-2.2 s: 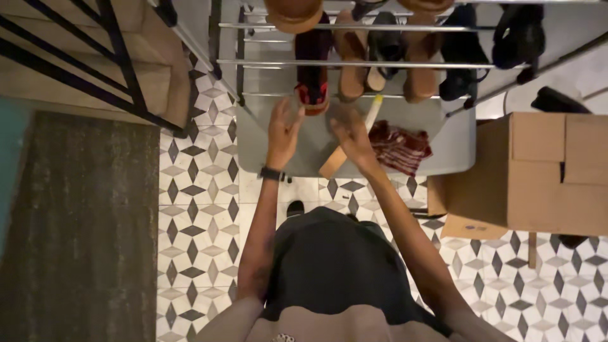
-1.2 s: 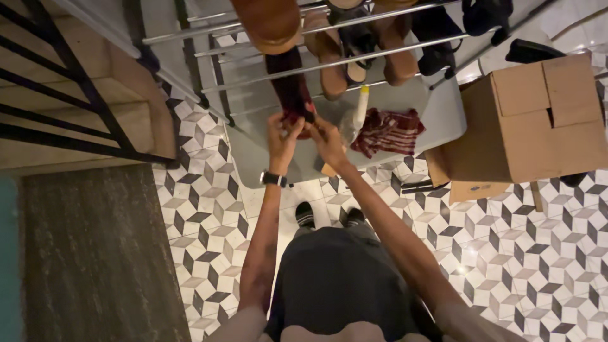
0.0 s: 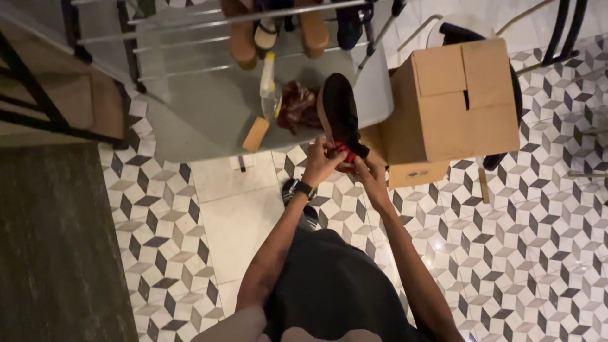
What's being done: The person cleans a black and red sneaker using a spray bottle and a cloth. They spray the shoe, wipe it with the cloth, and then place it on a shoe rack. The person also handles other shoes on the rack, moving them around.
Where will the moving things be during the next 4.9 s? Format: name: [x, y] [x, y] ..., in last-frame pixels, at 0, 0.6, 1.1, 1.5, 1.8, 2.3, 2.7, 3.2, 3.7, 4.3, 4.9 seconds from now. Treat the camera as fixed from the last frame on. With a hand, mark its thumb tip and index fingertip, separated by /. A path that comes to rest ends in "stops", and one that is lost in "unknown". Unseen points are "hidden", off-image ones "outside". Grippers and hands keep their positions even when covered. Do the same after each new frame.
black and red sneaker: [340, 119] [340, 86] [333, 82] [324, 97] stops
tan heeled sandal: [313, 24] [313, 24] [313, 24] [313, 24] [307, 17] [309, 30] [314, 87] [209, 148] [66, 85] [37, 38] [43, 41]
left hand: [344, 153]/[329, 148] [344, 112]/[332, 104] [337, 120]/[329, 105] [311, 67]/[297, 56] [308, 52]/[302, 50] [319, 72]/[310, 68] [323, 127]/[306, 112] [240, 197]/[226, 170] [126, 113]/[121, 98] [95, 60]/[91, 50] [91, 57]/[83, 49]
right hand: [358, 159]/[350, 156] [354, 110]/[350, 107] [345, 111]/[354, 90] [329, 63]/[333, 51] [319, 45]/[325, 35] [328, 65]/[325, 56] [332, 121]/[332, 110] [257, 186]/[261, 168] [130, 110]/[139, 93] [90, 55]/[103, 46] [108, 49]/[118, 44]

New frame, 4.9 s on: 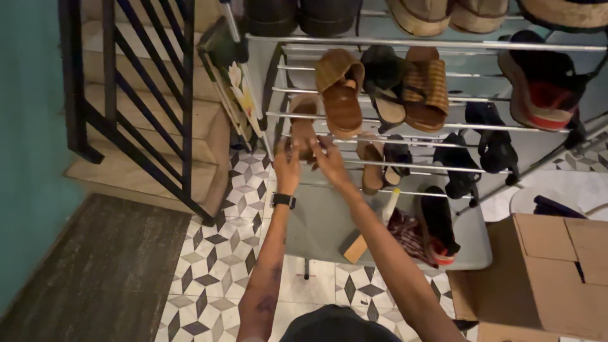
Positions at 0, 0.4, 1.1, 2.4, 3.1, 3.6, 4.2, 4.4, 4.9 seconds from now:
tan heeled sandal: [371, 163] [371, 163] [356, 158] [347, 179] [341, 192] [347, 160] [342, 132] stops
left hand: [297, 142]/[287, 136] [334, 187]/[330, 179] [341, 193]/[336, 182] [339, 212]/[334, 203] [333, 227]/[325, 214] [340, 197]/[330, 185] [339, 142]/[332, 136] [338, 140]/[331, 137] [344, 151]/[325, 137]
right hand: [312, 140]/[311, 139] [351, 187]/[351, 173] [351, 194]/[363, 184] [350, 204]/[355, 197] [347, 220]/[351, 212] [355, 187]/[359, 179] [351, 136]/[352, 130] [349, 134]/[348, 133] [354, 144]/[354, 136]

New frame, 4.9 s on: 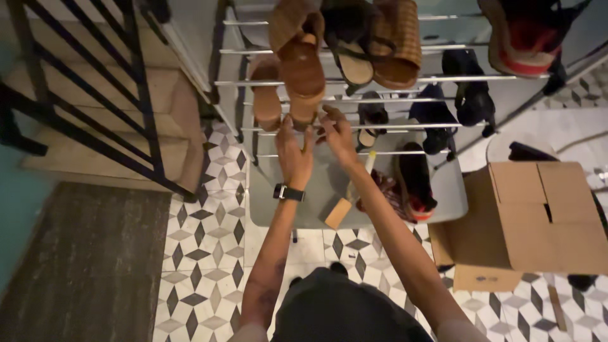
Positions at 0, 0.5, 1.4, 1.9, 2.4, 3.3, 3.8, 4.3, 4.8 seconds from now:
tan heeled sandal: [304, 106] [323, 90] stops
black slingback shoe with cream insole: [371, 120] [371, 120] [382, 123] [397, 117] [424, 137] [428, 97] [411, 80] [403, 81] [402, 83]
left hand: [310, 128]/[288, 114] [352, 161]/[347, 156] [369, 142]/[364, 140] [386, 146]/[378, 136] [415, 179]/[403, 164] [405, 142]/[393, 125] [386, 96]/[376, 84] [380, 98]/[371, 87] [378, 99]/[366, 88]
right hand: [323, 117]/[323, 108] [395, 151]/[390, 153] [380, 142]/[380, 136] [402, 143]/[399, 137] [426, 175]/[428, 170] [420, 131]/[420, 123] [400, 89]/[399, 86] [398, 91]/[395, 84] [405, 96]/[407, 86]

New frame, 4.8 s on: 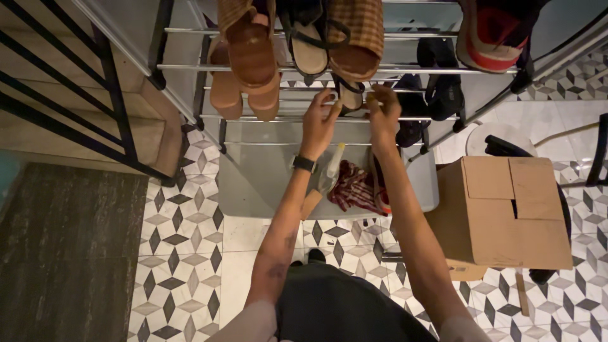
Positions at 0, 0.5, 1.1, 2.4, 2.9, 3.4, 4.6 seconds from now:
black slingback shoe with cream insole: [350, 93] [350, 93] [350, 93] [350, 93] [350, 93] [350, 93] [336, 102]
black slingback shoe with cream insole: [306, 36] [306, 36] [304, 17] [318, 137] [320, 102] [306, 82] [302, 86]
left hand: [340, 103]/[330, 90] [316, 87]/[300, 78] [308, 70]/[283, 43] [316, 206]/[301, 199] [320, 154]/[306, 140] [302, 113]/[295, 102] [298, 114]/[290, 102]
right hand: [371, 99]/[373, 88] [337, 75]/[337, 59] [316, 58]/[312, 50] [335, 214]/[340, 188] [330, 152]/[328, 147] [312, 110]/[311, 104] [324, 113]/[341, 98]

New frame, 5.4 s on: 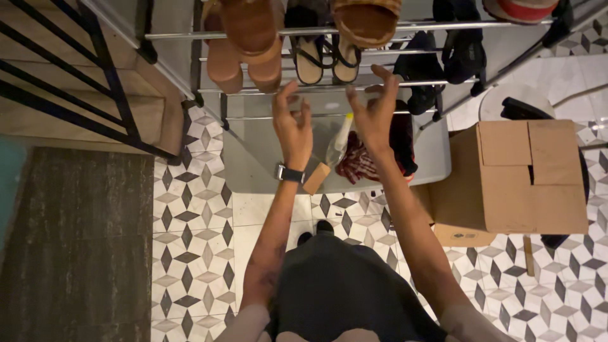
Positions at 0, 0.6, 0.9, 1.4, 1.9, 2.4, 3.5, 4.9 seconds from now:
black heeled shoe: [420, 71] [420, 71] [420, 71] [432, 77] [435, 73] [448, 81] [490, 134] [449, 36]
left hand: [306, 102]/[296, 84] [424, 149]/[421, 138] [427, 124]/[419, 112] [426, 102]/[416, 98] [425, 98]/[414, 89] [432, 114]/[420, 105] [479, 168]/[454, 157] [424, 60]/[413, 50]
right hand: [350, 91]/[374, 68] [446, 129]/[462, 121] [441, 121]/[457, 110] [434, 101]/[446, 89] [431, 100]/[429, 96] [441, 117]/[438, 116] [480, 168]/[467, 162] [468, 70]/[469, 59]

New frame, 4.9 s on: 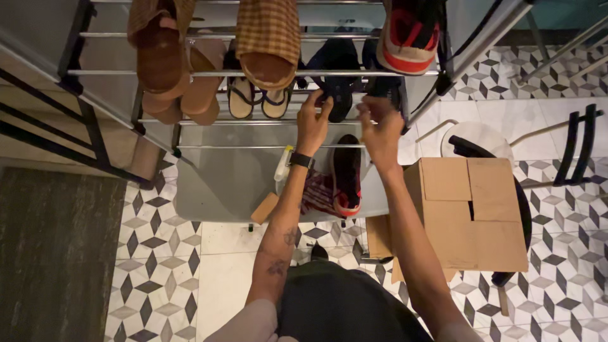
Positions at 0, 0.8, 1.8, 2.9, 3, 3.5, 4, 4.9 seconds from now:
black slingback shoe with cream insole: [276, 95] [276, 95] [277, 106] hidden hidden [268, 114] stops
black slingback shoe with cream insole: [239, 89] [239, 89] [230, 90] [240, 104] stops
black heeled shoe: [335, 78] [314, 84] stops
red and white striped cloth: [319, 193] [319, 193] [319, 193] [305, 196] [304, 196] [297, 195] [290, 193] [326, 208]
left hand: [331, 98]/[324, 89] [306, 111]/[302, 101] [254, 127]/[235, 101] [282, 207]/[274, 208] [285, 208]/[278, 213] [294, 220]/[289, 213] [289, 221]/[292, 216] [305, 199]/[303, 186]
right hand: [362, 107]/[364, 97] [341, 116]/[354, 91] [268, 119]/[277, 104] [300, 210]/[322, 191] [294, 209]/[323, 189] [311, 204]/[315, 195] [284, 198]/[301, 179] [343, 201]/[344, 194]

